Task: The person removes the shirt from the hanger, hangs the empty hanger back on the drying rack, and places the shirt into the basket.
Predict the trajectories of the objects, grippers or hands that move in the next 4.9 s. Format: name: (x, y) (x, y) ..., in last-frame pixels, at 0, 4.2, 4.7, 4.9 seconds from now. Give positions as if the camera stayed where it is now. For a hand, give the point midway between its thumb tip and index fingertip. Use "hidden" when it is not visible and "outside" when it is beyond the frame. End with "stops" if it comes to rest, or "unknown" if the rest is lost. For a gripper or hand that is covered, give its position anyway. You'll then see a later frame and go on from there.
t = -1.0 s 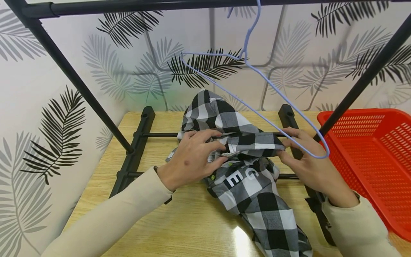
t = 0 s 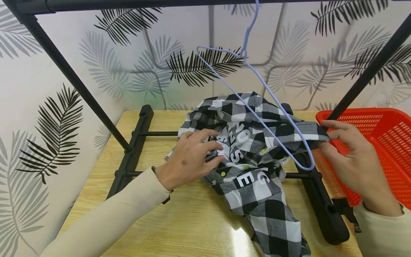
black and white checked shirt: (254, 163) (319, 175) (323, 177) (321, 179)
left hand: (222, 152) (247, 167) (251, 166) (256, 166)

